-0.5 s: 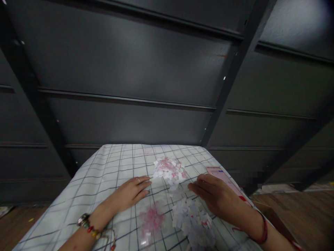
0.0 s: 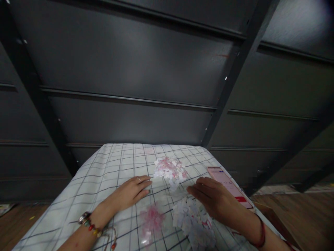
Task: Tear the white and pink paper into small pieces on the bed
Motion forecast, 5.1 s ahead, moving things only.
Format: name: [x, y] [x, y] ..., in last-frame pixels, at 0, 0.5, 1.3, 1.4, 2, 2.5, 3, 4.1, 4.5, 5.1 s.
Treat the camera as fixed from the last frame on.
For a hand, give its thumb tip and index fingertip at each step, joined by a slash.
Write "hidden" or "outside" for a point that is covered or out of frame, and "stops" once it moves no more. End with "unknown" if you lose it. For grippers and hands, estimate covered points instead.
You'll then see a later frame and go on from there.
clear plastic ruler: [178, 192] [177, 195] [188, 180] [186, 179] [187, 183] [191, 167] [195, 177] [189, 190] [172, 168] [166, 169]
left hand: [149, 192]/[153, 184] [148, 189]/[152, 181] [144, 189]/[149, 176] stops
right hand: [195, 195]/[187, 194] [197, 194]/[184, 194] [211, 180]/[197, 180] [208, 178]/[195, 178] [207, 180]/[196, 183] [211, 168]/[198, 166] [219, 177]/[206, 176] [208, 180]/[199, 185] [184, 166]/[177, 166] [179, 166]/[173, 168]

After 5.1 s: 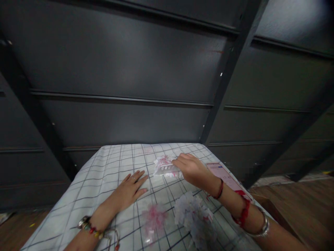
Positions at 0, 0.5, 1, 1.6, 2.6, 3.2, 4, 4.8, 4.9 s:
clear plastic ruler: [166, 169] [167, 171] [166, 178] [164, 172] [167, 180] [168, 183] [164, 189] [170, 178] [169, 175]
left hand: [146, 190]/[148, 177] [146, 190]/[148, 177] [147, 190]/[148, 177] [147, 190]/[148, 178] [147, 190]/[150, 177] [147, 191]/[149, 178] [141, 186]/[144, 174] stops
right hand: [179, 164]/[172, 167] [179, 166]/[174, 169] [181, 170]/[175, 175] [175, 167]/[172, 171] [187, 174]/[178, 179] [187, 178]/[179, 183] [181, 178]/[177, 186] [186, 167]/[181, 174] [184, 165]/[177, 170]

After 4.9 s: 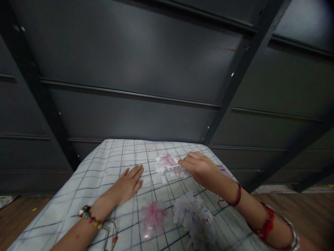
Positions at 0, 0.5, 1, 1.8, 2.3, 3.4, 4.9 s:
clear plastic ruler: [172, 172] [173, 175] [172, 173] [177, 176] [176, 175] [179, 173] [184, 175]
right hand: [188, 164]/[181, 168] [190, 167]/[183, 172] [189, 168]/[181, 173] [196, 171]/[187, 175] [197, 170]/[187, 173] [200, 170]/[189, 173] [208, 176]/[195, 178]

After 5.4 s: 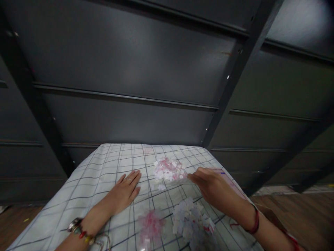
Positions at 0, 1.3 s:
right hand: [204, 181]/[191, 182] [197, 178]/[187, 181]

